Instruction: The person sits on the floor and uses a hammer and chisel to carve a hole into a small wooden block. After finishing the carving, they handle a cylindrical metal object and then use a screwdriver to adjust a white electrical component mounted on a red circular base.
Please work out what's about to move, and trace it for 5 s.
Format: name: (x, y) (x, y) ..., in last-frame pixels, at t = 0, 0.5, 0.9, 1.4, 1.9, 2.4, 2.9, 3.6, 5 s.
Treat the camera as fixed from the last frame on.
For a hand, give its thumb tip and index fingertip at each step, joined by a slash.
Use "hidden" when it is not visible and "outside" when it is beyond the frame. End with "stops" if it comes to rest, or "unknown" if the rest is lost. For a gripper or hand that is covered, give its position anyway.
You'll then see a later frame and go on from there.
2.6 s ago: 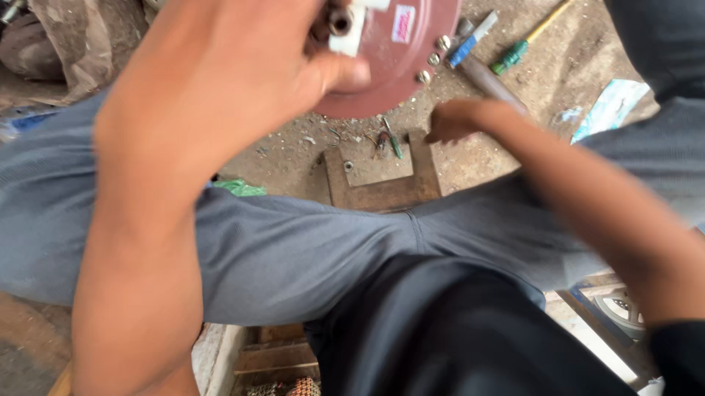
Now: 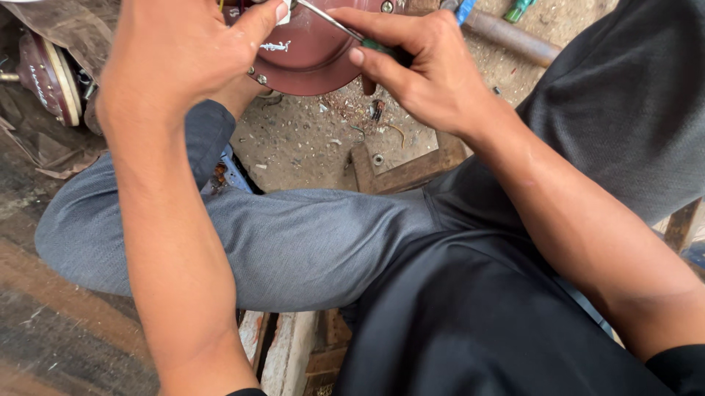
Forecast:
red circular fan motor housing: hidden hidden hidden (310, 15) (309, 19) (309, 20) (314, 11) (319, 2) outside
small green-handled screwdriver: (355, 35) (347, 38) (352, 26) (347, 24) (345, 29) (351, 14) (353, 21) (355, 10) (367, 10)
right hand: (354, 47)/(327, 5) (348, 46)/(319, 9) (352, 30)/(327, 27) (354, 29)/(340, 23) (350, 31)/(336, 40) (357, 22)/(346, 34) (355, 20)/(352, 2) (365, 15)/(361, 7) (369, 18)/(374, 29)

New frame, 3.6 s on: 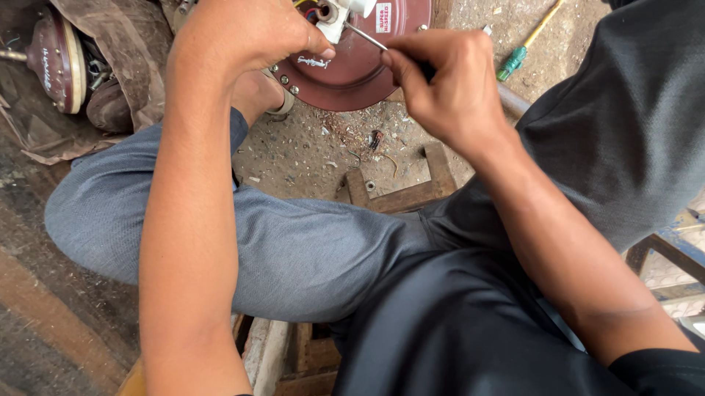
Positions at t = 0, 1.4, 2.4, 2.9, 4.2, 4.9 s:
red circular fan motor housing: (347, 38) (348, 26) (347, 25) (342, 12) (348, 12) (348, 12)
white cylindrical capacitor: (359, 4) outside outside outside outside outside
left hand: (327, 51)/(312, 17) (336, 58)/outside (332, 56)/outside (330, 56)/outside (321, 16)/outside (319, 34)/outside
right hand: (391, 55)/(388, 48) (392, 59)/(392, 69) (390, 66)/(394, 57) (405, 50)/(398, 69) (405, 37)/(396, 37) (401, 36)/(394, 56)

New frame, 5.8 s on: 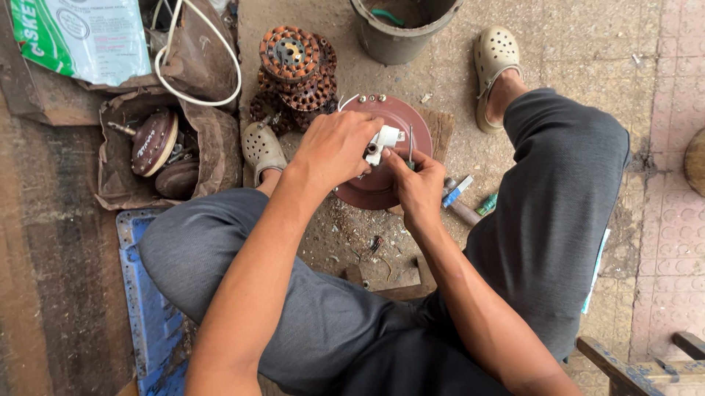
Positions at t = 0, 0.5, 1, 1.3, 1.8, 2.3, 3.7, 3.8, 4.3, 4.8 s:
small green-handled screwdriver: (411, 154) (409, 159) (414, 158) (412, 162) (408, 172) (404, 185) (406, 184) (407, 187) stops
left hand: (364, 165)/(375, 128) (360, 160)/(378, 128) (362, 157)/(381, 124) (363, 149)/(382, 127) (355, 155)/(395, 125) (351, 159)/(397, 133) stops
right hand: (388, 153)/(386, 155) (385, 157)/(384, 159) (389, 158)/(388, 167) (385, 159)/(386, 160) (403, 179)/(400, 177) (408, 193)/(403, 183) (406, 188)/(408, 175) (401, 190)/(406, 177) (407, 187)/(418, 177) (409, 190)/(410, 186)

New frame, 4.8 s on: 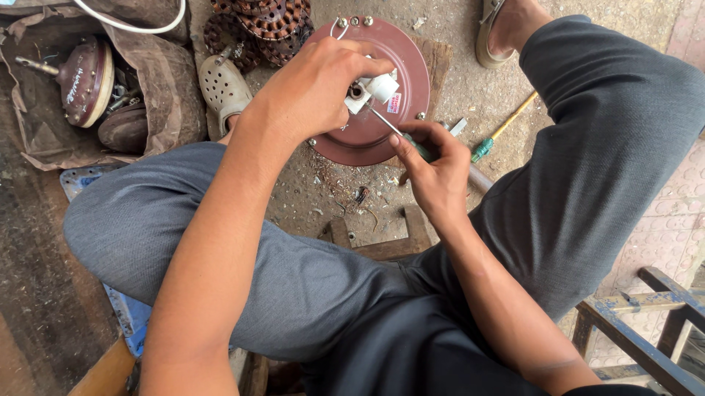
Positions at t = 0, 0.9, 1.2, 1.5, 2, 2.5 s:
small green-handled screwdriver: (403, 136) (405, 134) (401, 133) (412, 129) (448, 98) (483, 74)
white cylindrical capacitor: (381, 86) (383, 84) (383, 84) (382, 83) (413, 59) (490, 34)
left hand: (334, 98)/(387, 63) (336, 97)/(389, 60) (337, 99)/(388, 60) (340, 103)/(383, 61) (406, 110)/(403, 38) (394, 83)/(395, 19)
right hand: (401, 138)/(402, 133) (397, 136)/(407, 133) (397, 136)/(396, 147) (400, 134)/(422, 134) (441, 90)/(423, 87) (487, 56)/(483, 59)

